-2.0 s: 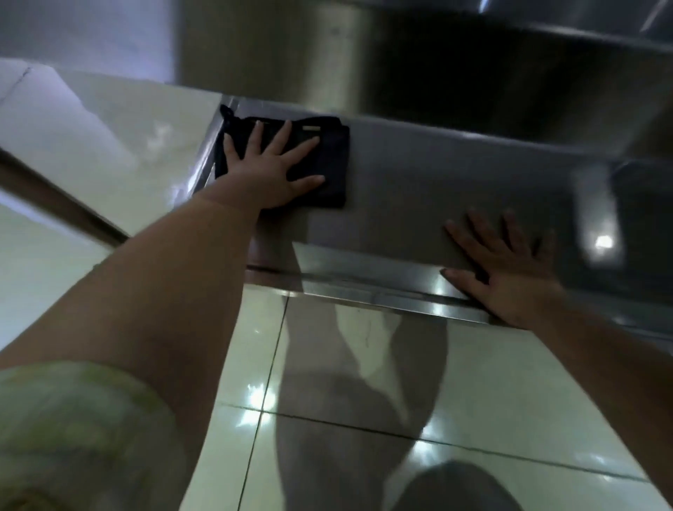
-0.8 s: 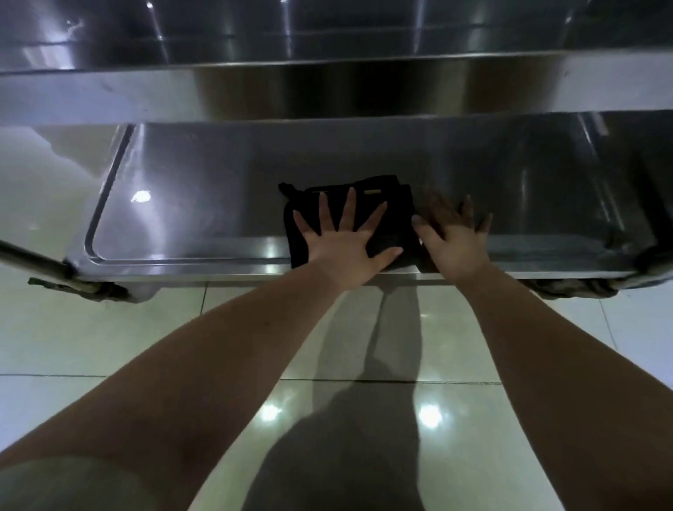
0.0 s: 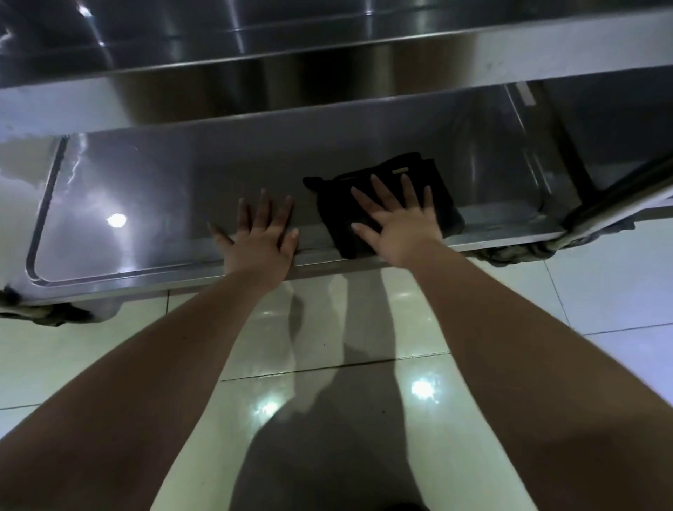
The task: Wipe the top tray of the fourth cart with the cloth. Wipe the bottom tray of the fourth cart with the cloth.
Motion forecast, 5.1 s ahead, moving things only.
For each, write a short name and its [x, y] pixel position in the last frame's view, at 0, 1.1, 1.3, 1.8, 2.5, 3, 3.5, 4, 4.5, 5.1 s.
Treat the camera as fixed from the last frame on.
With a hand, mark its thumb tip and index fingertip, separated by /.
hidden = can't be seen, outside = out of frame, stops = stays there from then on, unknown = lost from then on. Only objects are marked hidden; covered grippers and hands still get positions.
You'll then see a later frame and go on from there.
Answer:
folded black cloth: [385, 206] [342, 204] [337, 217] hidden hidden hidden hidden hidden hidden hidden
left hand: [292, 228]/[287, 196] [335, 254]/[332, 211] [312, 243]/[316, 211] unknown
right hand: [354, 225]/[356, 188] [372, 244]/[342, 216] [382, 237]/[348, 208] unknown

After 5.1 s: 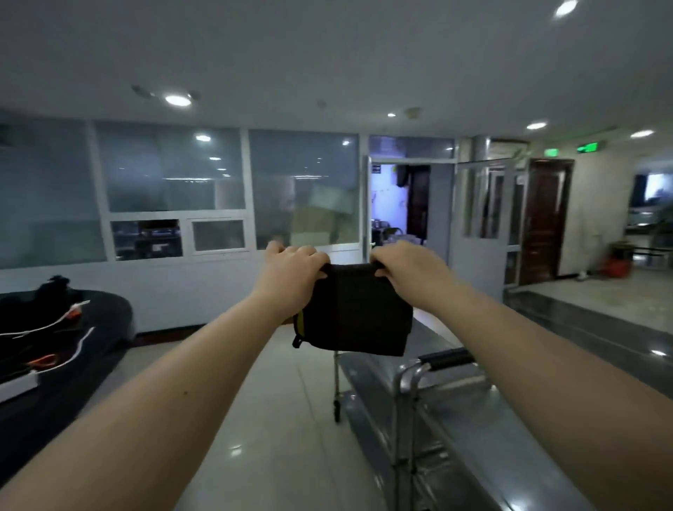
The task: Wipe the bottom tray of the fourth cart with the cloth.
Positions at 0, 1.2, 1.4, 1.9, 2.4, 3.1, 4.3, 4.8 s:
folded black cloth: [353, 309] [501, 405] [491, 475] outside outside outside outside outside
left hand: [323, 266]/[325, 264] [495, 374]/[502, 380] [477, 453]/[485, 457] outside outside outside outside outside
right hand: [378, 267]/[378, 265] [530, 396]/[532, 397] [518, 488]/[518, 486] outside outside outside outside outside

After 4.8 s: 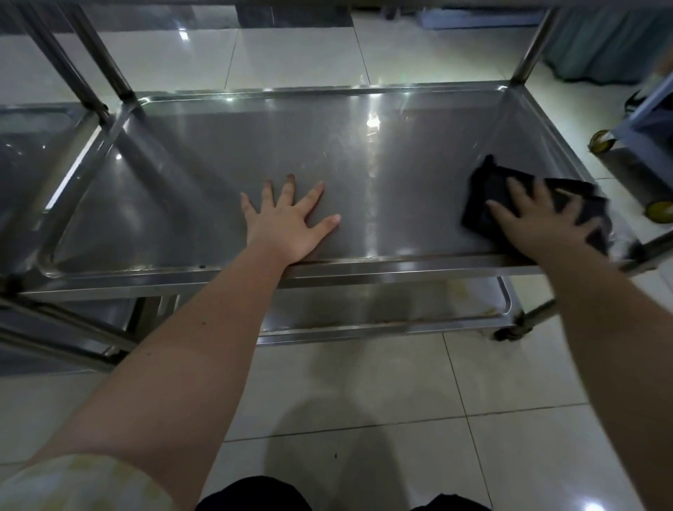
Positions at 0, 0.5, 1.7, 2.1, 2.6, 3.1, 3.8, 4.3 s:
folded black cloth: [536, 213] [526, 219] [569, 208] [460, 220] [445, 218] [292, 208] [286, 232] [163, 233]
left hand: [337, 214]/[320, 182] [337, 217]/[318, 185] [463, 218]/[438, 177] [430, 187]/[429, 157] [493, 210]/[487, 185] [351, 203]/[336, 169] [348, 240]/[330, 197] [227, 231]/[212, 186]
right hand: [488, 202]/[511, 181] [482, 219]/[499, 191] [534, 217]/[536, 182] [415, 224]/[429, 188] [515, 205]/[516, 186] [498, 213]/[509, 188] [360, 203]/[364, 180] [272, 196]/[277, 169]

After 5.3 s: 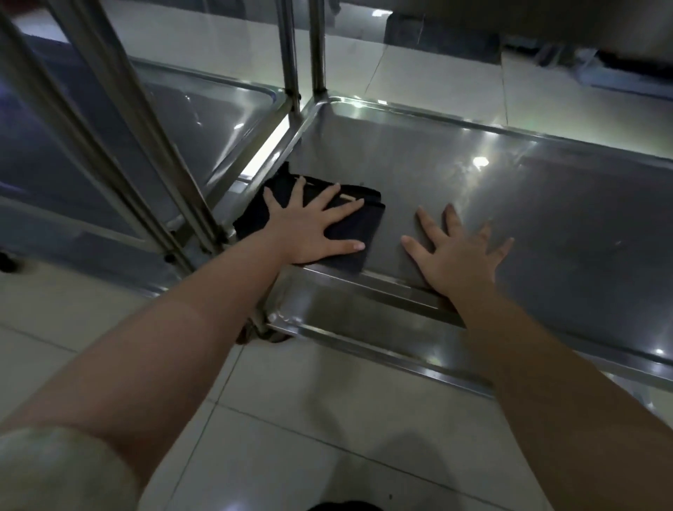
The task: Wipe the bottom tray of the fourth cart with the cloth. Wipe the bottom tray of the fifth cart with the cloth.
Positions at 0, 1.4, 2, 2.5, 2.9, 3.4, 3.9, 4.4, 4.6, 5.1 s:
folded black cloth: [311, 220] [354, 241] [445, 258] [653, 302] [535, 276] [650, 313] [544, 296] [606, 314] outside [553, 474]
left hand: [362, 242]/[359, 196] [418, 266]/[401, 210] [396, 219]/[397, 185] [423, 243]/[418, 211] [418, 242]/[414, 209] [419, 242]/[414, 211] [492, 293]/[492, 254] [579, 289]/[593, 260] [613, 382]/[664, 358] [539, 451]/[542, 441]
right hand: [405, 235]/[423, 205] [504, 262]/[517, 229] [393, 250]/[403, 217] [596, 287]/[601, 249] [487, 273]/[493, 237] [584, 294]/[600, 261] [527, 336]/[527, 284] [636, 300]/[653, 290] outside [567, 471]/[572, 461]

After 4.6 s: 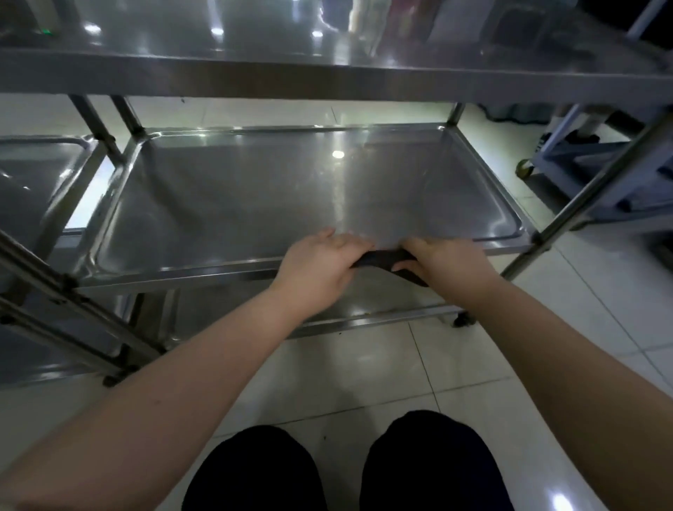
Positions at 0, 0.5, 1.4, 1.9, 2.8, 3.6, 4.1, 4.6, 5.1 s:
folded black cloth: [383, 260] [394, 349] [393, 299] [386, 267] [425, 292] [390, 297] [381, 299] [328, 276] [350, 299]
left hand: [348, 264]/[367, 241] [380, 338]/[383, 332] [355, 293]/[351, 275] [351, 292]/[348, 275] [353, 293]/[350, 276] [350, 292]/[347, 276] [286, 306]/[284, 287] stops
right hand: [397, 268]/[412, 254] [401, 343]/[406, 337] [385, 299]/[388, 280] [362, 270]/[371, 251] [401, 296]/[408, 274] [365, 305]/[372, 281] [357, 307]/[364, 283] [303, 283]/[310, 263] [333, 309]/[335, 286]

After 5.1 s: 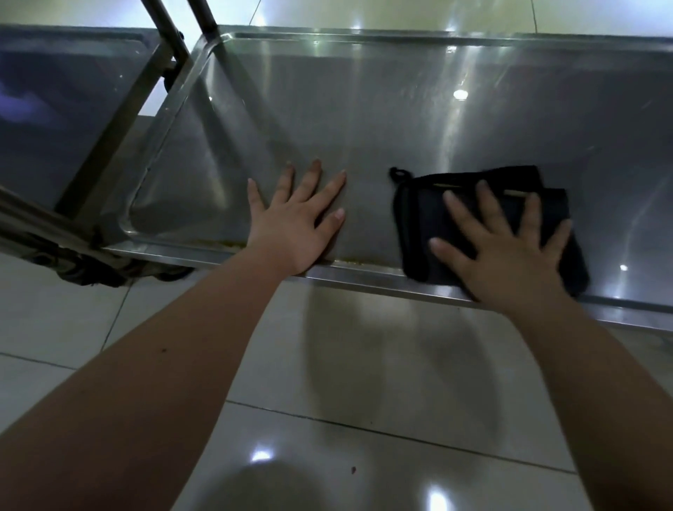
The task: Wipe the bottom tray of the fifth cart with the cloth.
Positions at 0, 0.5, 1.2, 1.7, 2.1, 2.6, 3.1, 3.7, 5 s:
folded black cloth: [487, 231] [381, 221] [351, 207] [346, 220] [265, 219] [233, 218] [192, 205] [180, 197] [379, 241]
left hand: [340, 207]/[342, 169] [326, 191]/[328, 152] [399, 202]/[393, 160] [412, 230]/[393, 180] [306, 238]/[292, 185] [306, 218]/[294, 172] [259, 212]/[253, 168] [232, 189]/[235, 155] [450, 253]/[445, 203]
right hand: [436, 243]/[453, 192] [319, 224]/[348, 177] [417, 239]/[443, 197] [421, 238]/[436, 198] [356, 230]/[376, 187] [313, 232]/[326, 192] [313, 233]/[324, 193] [293, 220]/[309, 181] [482, 245]/[500, 207]

